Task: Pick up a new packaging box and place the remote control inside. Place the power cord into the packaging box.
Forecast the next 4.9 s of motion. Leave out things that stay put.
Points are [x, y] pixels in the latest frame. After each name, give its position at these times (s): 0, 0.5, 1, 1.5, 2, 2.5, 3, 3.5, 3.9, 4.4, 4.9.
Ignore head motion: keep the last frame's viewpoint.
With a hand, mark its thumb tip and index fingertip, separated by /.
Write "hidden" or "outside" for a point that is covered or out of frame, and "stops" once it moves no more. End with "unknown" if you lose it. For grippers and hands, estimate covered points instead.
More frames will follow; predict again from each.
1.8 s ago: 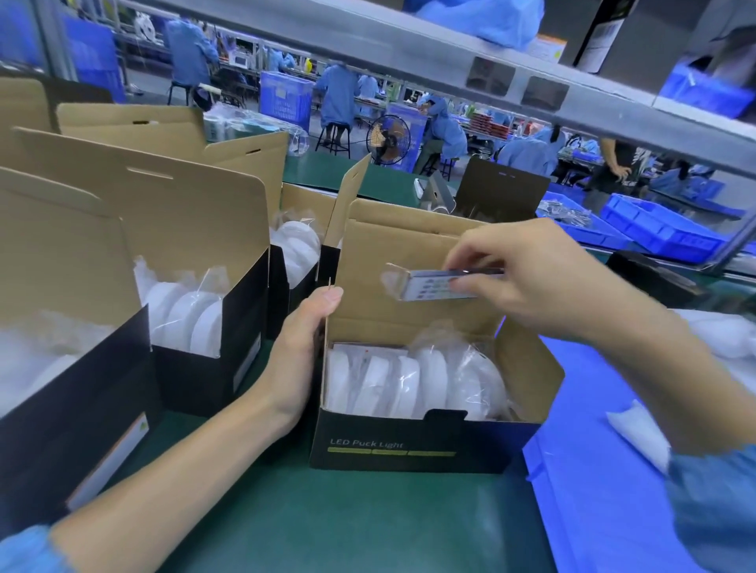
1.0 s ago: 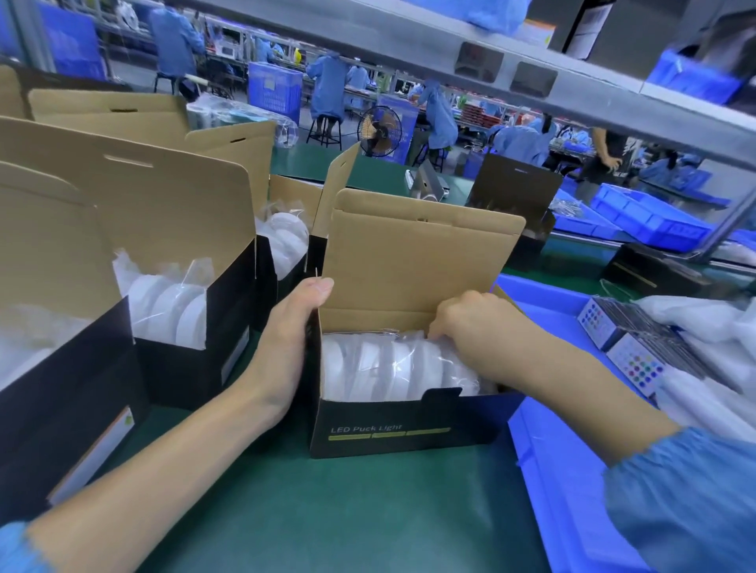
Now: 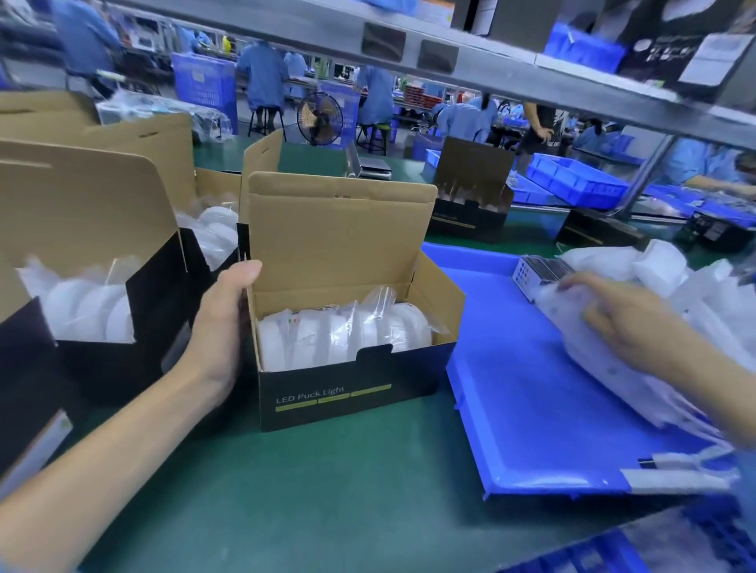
black LED puck light box: [348, 331] [368, 326] stops
white wrapped power cord unit: [591, 331] [620, 220] [636, 49] [717, 98] [621, 135] [513, 177] [388, 226] [388, 191] [417, 179] [413, 266] [406, 301]
left hand: [257, 264]/[289, 267] [234, 232]/[216, 215] [586, 316]/[565, 259] [634, 322]/[636, 344] unknown
right hand: [584, 304]/[559, 290] [626, 185]/[629, 153] [679, 3]/outside outside/[732, 68] unknown

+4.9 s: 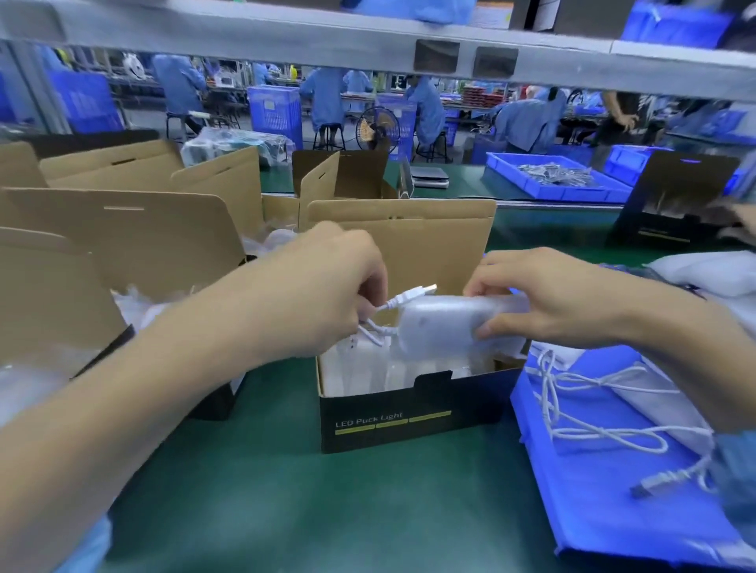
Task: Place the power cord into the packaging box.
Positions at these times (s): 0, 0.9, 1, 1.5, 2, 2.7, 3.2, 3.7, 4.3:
black LED puck light box: [413, 378] [413, 378] [413, 378] [413, 378] [413, 378] [413, 378] [413, 378] [401, 350] [405, 350]
white wrapped power cord unit: [461, 327] [446, 355] [450, 357] [448, 357] [434, 382] [407, 397] [409, 387] stops
left hand: [365, 302]/[379, 308] [366, 350]/[399, 365] [384, 366]/[412, 358] [351, 395]/[372, 408] [358, 444]/[373, 395] [368, 408]/[396, 381] [352, 370]/[277, 296] [390, 397]/[361, 360] [397, 403]/[356, 358]
right hand: [472, 331]/[471, 316] [471, 357]/[451, 335] [475, 361]/[456, 336] [493, 356]/[479, 348] [465, 410]/[471, 385] [423, 410]/[422, 420] [506, 294]/[512, 245] [455, 365]/[445, 324] [451, 388]/[442, 312]

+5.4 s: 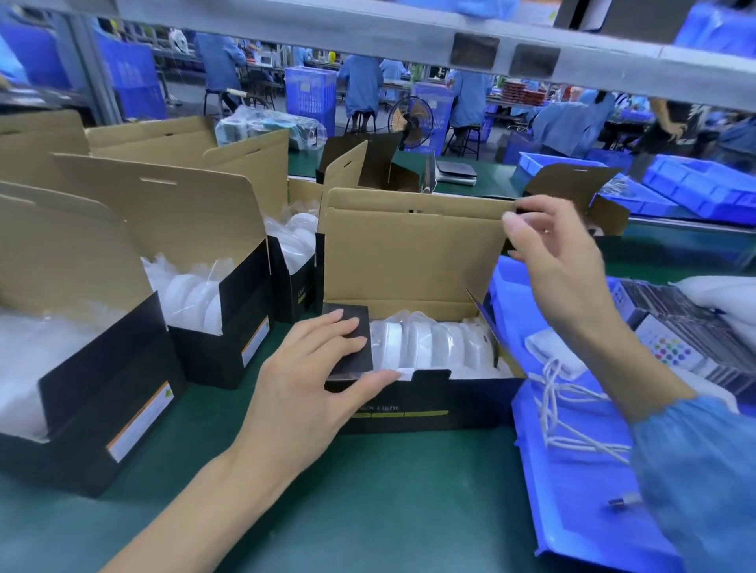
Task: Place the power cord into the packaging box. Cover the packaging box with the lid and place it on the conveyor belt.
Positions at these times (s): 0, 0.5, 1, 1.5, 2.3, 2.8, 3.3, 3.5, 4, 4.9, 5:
black LED puck light box: [416, 343] [404, 340] [401, 339] [404, 344] [402, 344] [402, 345] [411, 342] stops
white wrapped power cord unit: [443, 371] [353, 356] [346, 349] [370, 342] [363, 344] [363, 300] [400, 349] [406, 359] [409, 363] [423, 361] [423, 361]
left hand: [396, 375]/[362, 346] [325, 341]/[319, 290] [314, 341]/[314, 290] [316, 345]/[319, 297] [317, 343]/[321, 297] [316, 346]/[319, 296] [369, 339]/[366, 314] [366, 339]/[346, 278] [374, 351]/[345, 278] [394, 352]/[387, 382] [368, 320]/[385, 340]
right hand: [507, 217]/[512, 203] [358, 365]/[364, 369] [327, 364]/[319, 322] [353, 331]/[358, 283] [358, 348]/[337, 281] [375, 263]/[354, 259] [457, 341]/[425, 337] [463, 368]/[428, 372] [445, 358]/[421, 357] [458, 347]/[448, 344] [453, 342]/[454, 328]

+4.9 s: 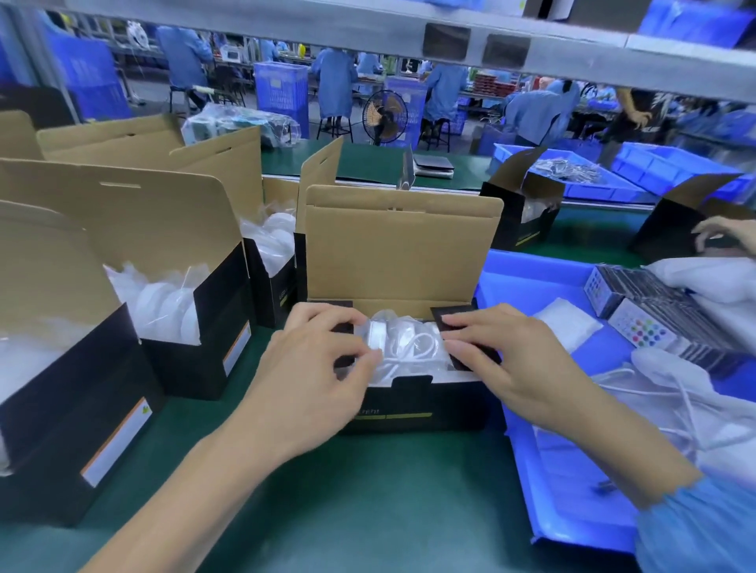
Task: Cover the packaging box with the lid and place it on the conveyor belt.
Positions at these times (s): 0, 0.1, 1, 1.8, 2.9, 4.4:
black LED puck light box: [399, 343] [397, 341] [400, 362] [402, 366] [394, 366] [394, 363]
left hand: [381, 352]/[376, 383] [353, 320]/[372, 340] [353, 370]/[348, 330] [355, 345]/[359, 308] [364, 379]/[385, 347] [368, 379]/[387, 347]
right hand: [446, 343]/[436, 340] [440, 338]/[440, 324] [475, 364]/[441, 328] [457, 334]/[444, 299] [424, 371]/[417, 342] [401, 394]/[378, 307]

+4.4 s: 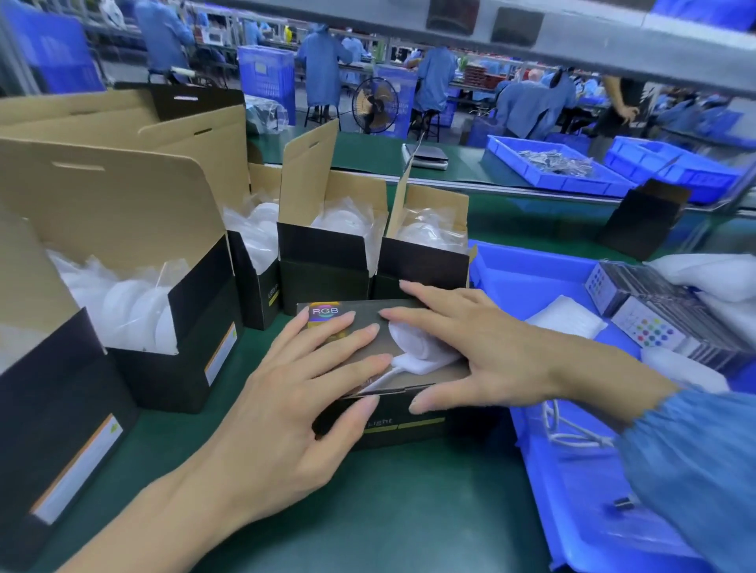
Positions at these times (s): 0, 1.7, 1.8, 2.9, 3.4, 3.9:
black LED puck light box: [198, 106] [198, 106] [198, 106] hidden [553, 202] [624, 270]

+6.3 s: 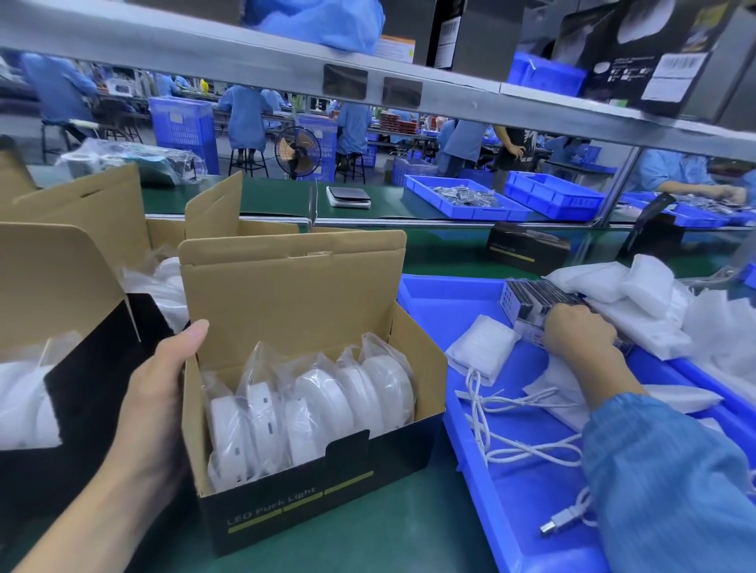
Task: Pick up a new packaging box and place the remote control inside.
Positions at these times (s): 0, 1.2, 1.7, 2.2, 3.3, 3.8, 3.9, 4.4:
black LED puck light box: [310, 408] hidden [317, 402] [320, 401] [333, 400] [339, 400] [343, 396] [340, 392]
pair of small remote controls: [546, 325] [420, 242] [253, 366] [294, 336] hidden hidden hidden hidden
right hand: [558, 327]/[560, 319] [435, 248]/[418, 236] [275, 342]/[252, 336] [309, 323]/[290, 324] [523, 326]/[528, 319] [500, 366]/[458, 346] unknown

